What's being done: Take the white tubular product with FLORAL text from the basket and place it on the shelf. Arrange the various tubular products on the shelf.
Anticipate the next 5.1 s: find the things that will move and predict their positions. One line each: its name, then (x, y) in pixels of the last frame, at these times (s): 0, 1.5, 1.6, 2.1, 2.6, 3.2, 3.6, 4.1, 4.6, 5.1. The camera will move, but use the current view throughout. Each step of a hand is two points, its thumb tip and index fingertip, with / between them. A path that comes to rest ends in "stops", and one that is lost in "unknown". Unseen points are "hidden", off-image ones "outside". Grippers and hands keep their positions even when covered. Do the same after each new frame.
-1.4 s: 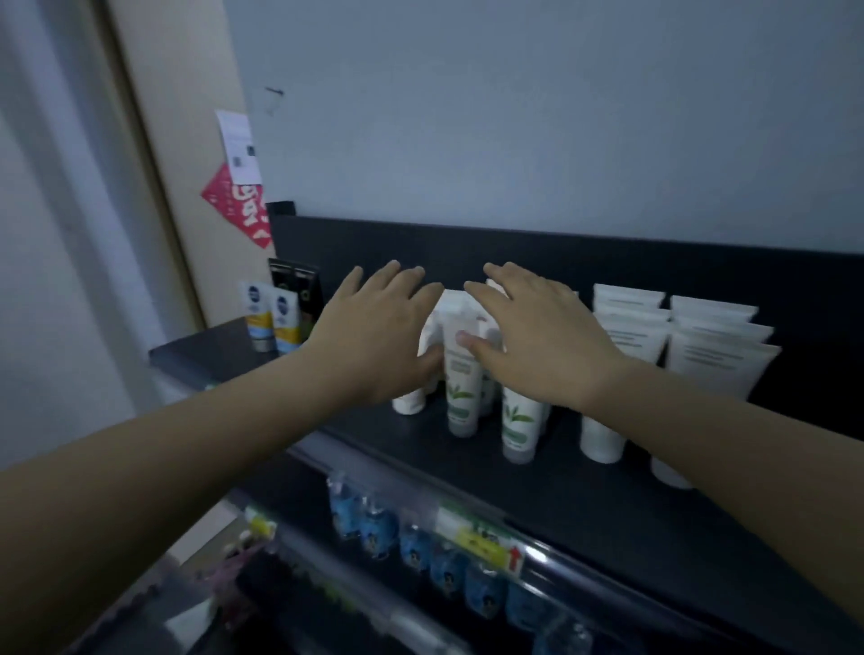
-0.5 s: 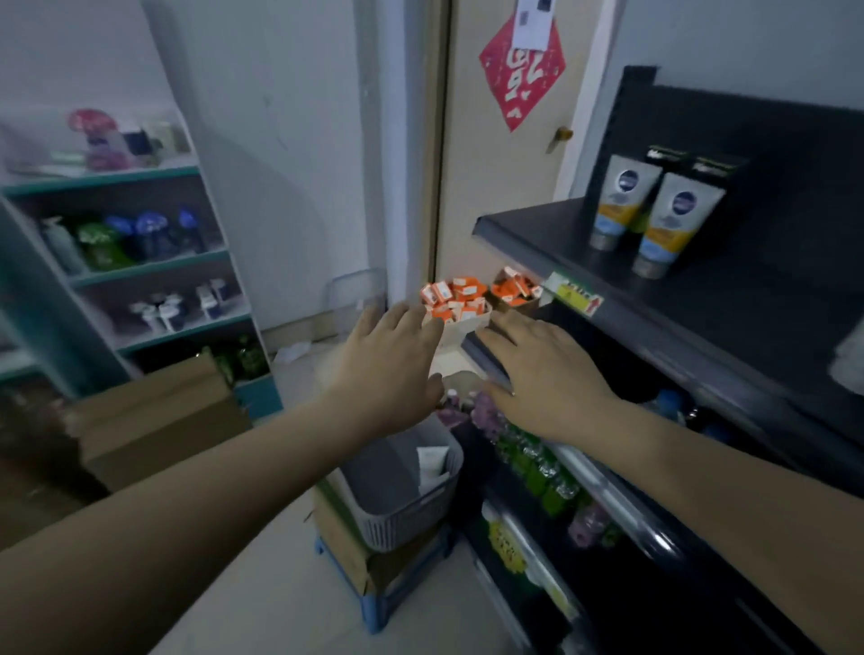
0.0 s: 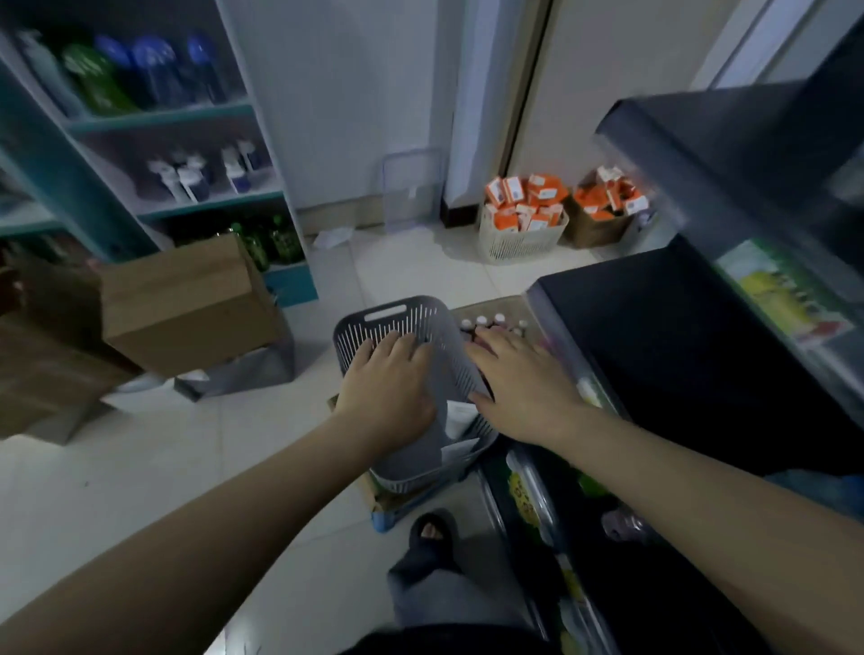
white FLORAL tube: (458, 452) (467, 445) (465, 444) (441, 408) (433, 399) (595, 595) outside hidden hidden hidden
white FLORAL tube: (459, 419) (453, 410) (452, 410) (449, 385) (484, 385) outside outside hidden hidden hidden
left hand: (435, 388)/(431, 337) (440, 434)/(446, 433) (433, 433)/(443, 431) (418, 395)/(428, 388) (423, 364)/(440, 362) (629, 550)/(664, 563) outside unknown
right hand: (466, 388)/(462, 334) (464, 397)/(457, 399) (463, 394)/(458, 398) (466, 369)/(461, 371) (513, 380)/(504, 378) outside unknown

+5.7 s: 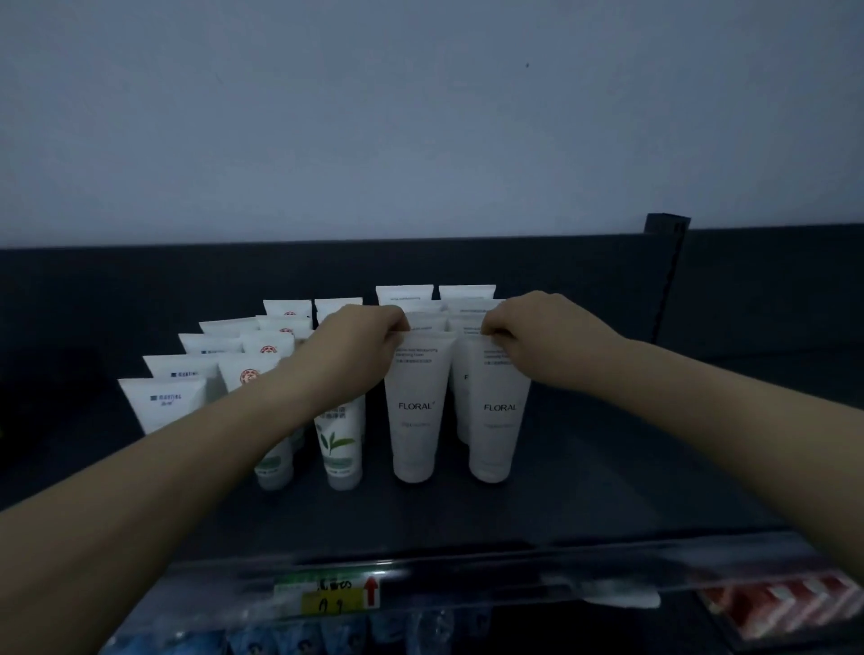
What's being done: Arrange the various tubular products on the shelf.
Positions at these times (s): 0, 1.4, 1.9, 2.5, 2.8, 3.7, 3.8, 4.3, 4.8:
white FLORAL tube: (405, 293) (405, 293) (415, 293) (416, 291) (417, 289) (423, 278) stops
left hand: (396, 327)/(404, 330) (410, 272)/(419, 268) (411, 300)/(411, 290) (407, 301)/(409, 302) (406, 302)/(410, 301) (405, 316)/(389, 316) (406, 317)/(388, 315) (409, 317)/(395, 316) (407, 318)/(398, 318)
right hand: (505, 329)/(488, 344) (486, 252)/(477, 257) (474, 295)/(465, 282) (469, 296)/(463, 295) (471, 298)/(465, 296) (481, 315)/(493, 319) (479, 314)/(486, 316) (476, 315)/(487, 316) (477, 316)/(473, 310)

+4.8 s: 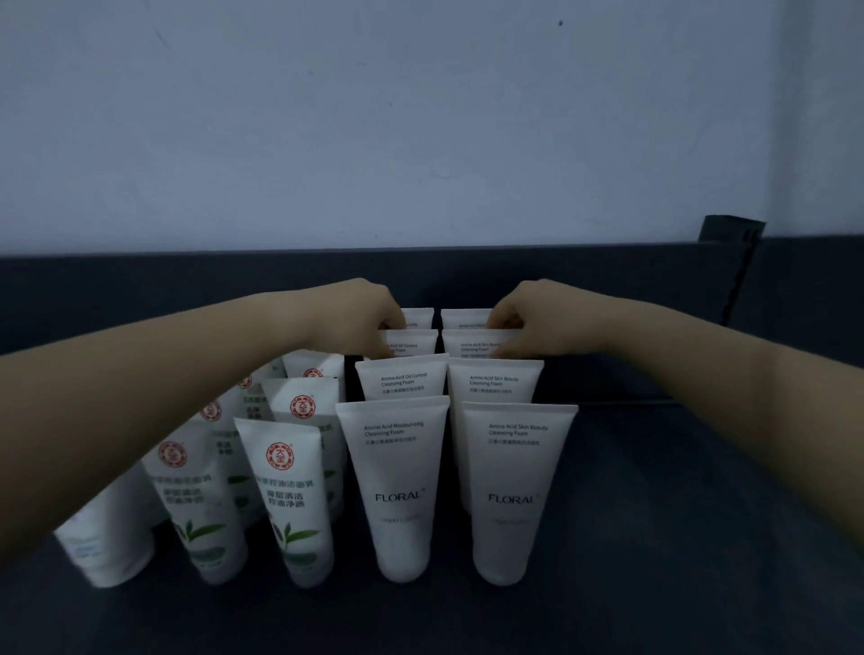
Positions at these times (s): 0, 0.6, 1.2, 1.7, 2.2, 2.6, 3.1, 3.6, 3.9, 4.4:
white FLORAL tube: (510, 493) (510, 493) (510, 493) (510, 493) (509, 495) (507, 491) (497, 477) (495, 475) (496, 475) (501, 482)
white FLORAL tube: (494, 382) (484, 382) (478, 380) (478, 382) (470, 391) stops
left hand: (398, 353)/(387, 351) (417, 391)/(409, 382) (397, 385)/(381, 383) (395, 387)/(383, 383) (417, 373)/(420, 360) (410, 454)/(403, 434) (410, 436)/(404, 417) (407, 432)/(401, 414) (405, 431)/(411, 403) (223, 313)/(244, 308)
right hand: (488, 353)/(484, 342) (489, 394)/(516, 390) (488, 390)/(530, 373) (489, 389)/(523, 383) (485, 421)/(486, 406) (500, 459)/(519, 438) (493, 441)/(530, 424) (492, 442)/(523, 426) (480, 434)/(474, 409) (381, 322)/(375, 322)

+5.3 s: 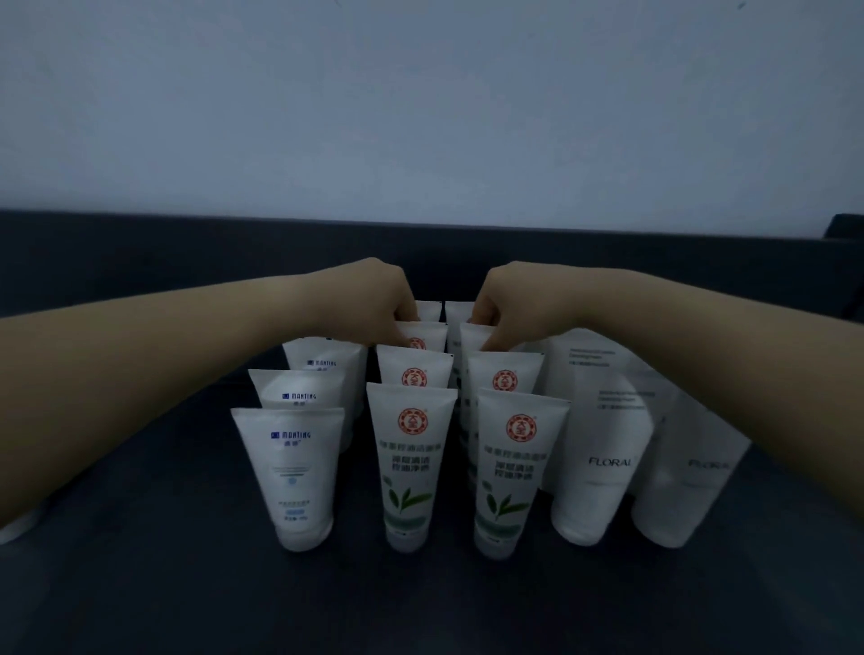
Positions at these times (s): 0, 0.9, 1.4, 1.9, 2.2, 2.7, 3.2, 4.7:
green tea cleanser tube: (504, 375) (504, 375) (504, 375) (504, 375) (504, 375) (504, 375) (504, 375) (476, 367)
left hand: (421, 347)/(405, 346) (424, 351)/(403, 342) (422, 346)/(395, 343) (418, 345)/(393, 346) (417, 345)/(402, 345) (418, 344)/(405, 341) (413, 295)/(425, 290) (420, 370)/(415, 356)
right hand: (475, 353)/(483, 340) (470, 349)/(473, 339) (469, 347)/(468, 340) (468, 345)/(462, 334) (466, 347)/(463, 336) (464, 346)/(463, 338) (472, 315)/(464, 309) (471, 372)/(472, 360)

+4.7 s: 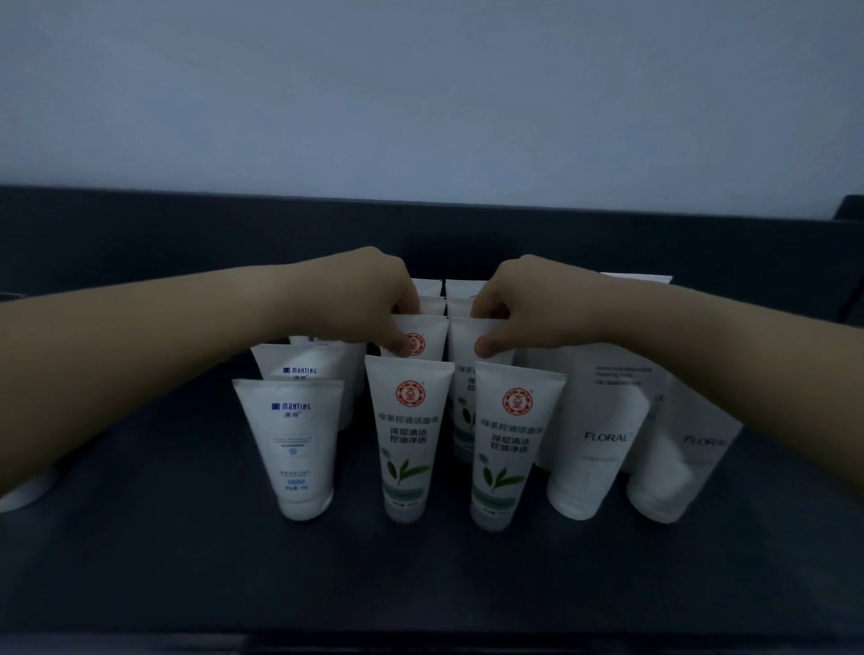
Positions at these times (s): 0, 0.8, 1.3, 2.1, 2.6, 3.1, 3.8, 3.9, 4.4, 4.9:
green tea cleanser tube: (506, 446) (506, 446) (506, 446) (484, 424) (484, 423) (484, 425) (478, 437) stops
left hand: (419, 346)/(416, 333) (404, 294)/(403, 300) (423, 410)/(420, 387) (424, 388)/(425, 360) (423, 385)/(419, 363) (424, 388)/(419, 366) (387, 310)/(391, 308) (351, 290)/(362, 293) (163, 343)/(193, 331) (192, 309)/(211, 301)
right hand: (471, 348)/(472, 337) (478, 336)/(482, 342) (495, 410)/(508, 397) (479, 382)/(488, 371) (480, 385)/(484, 374) (479, 389)/(489, 375) (446, 356)/(439, 321) (433, 353)/(424, 314) (414, 423)/(397, 384) (348, 456)/(337, 425)

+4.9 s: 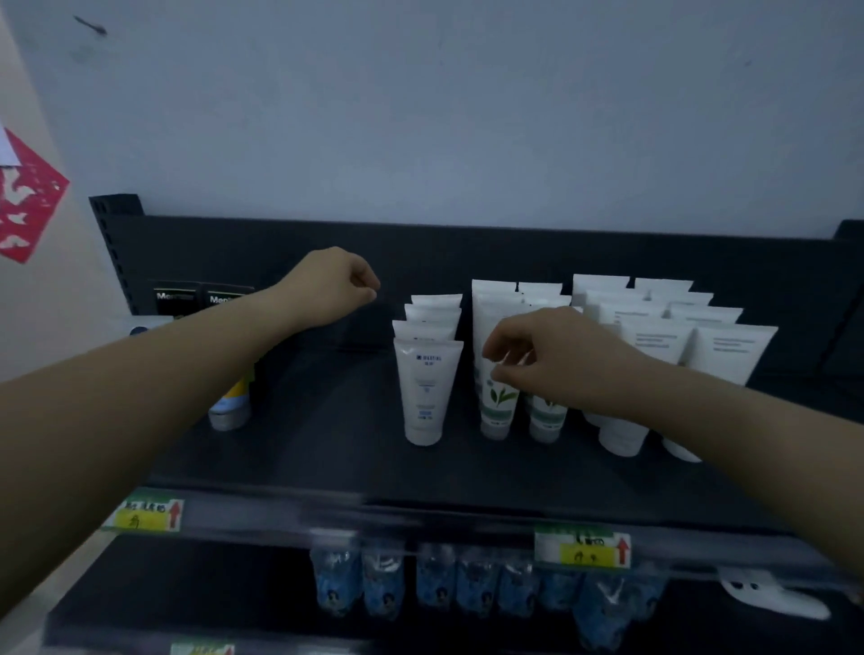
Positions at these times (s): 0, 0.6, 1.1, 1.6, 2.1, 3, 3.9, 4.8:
left hand: (373, 291)/(377, 289) (417, 286)/(422, 284) (413, 294)/(421, 297) (413, 290)/(422, 295) (417, 290)/(425, 294) (392, 374)/(392, 370) (403, 324)/(406, 324) (390, 279)/(393, 281)
right hand: (490, 367)/(479, 353) (442, 323)/(432, 318) (434, 327)/(429, 330) (436, 335)/(432, 338) (436, 333)/(433, 336) (442, 320)/(442, 315) (447, 320)/(446, 320) (472, 274)/(461, 271)

